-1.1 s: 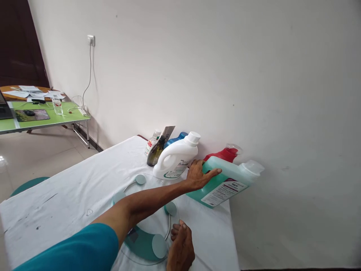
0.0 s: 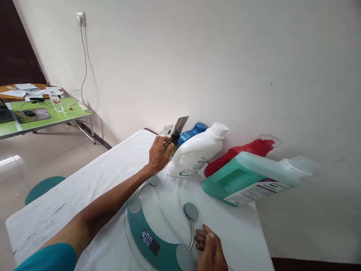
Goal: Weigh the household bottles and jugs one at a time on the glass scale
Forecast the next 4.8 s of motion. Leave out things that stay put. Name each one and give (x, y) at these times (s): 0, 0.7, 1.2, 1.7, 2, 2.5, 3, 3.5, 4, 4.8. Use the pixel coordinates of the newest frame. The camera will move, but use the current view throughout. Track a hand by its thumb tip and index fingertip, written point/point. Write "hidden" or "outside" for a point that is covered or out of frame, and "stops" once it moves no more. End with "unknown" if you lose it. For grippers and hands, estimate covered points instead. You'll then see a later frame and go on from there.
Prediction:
dark olive pump bottle: (171, 145) (168, 144) (161, 171) (170, 195) stops
left hand: (173, 147)/(170, 142) (171, 152)/(164, 146) (165, 182)/(160, 168) (172, 218)/(168, 192) (144, 170)/(149, 168) (139, 167)/(143, 171) (139, 168)/(143, 172) stops

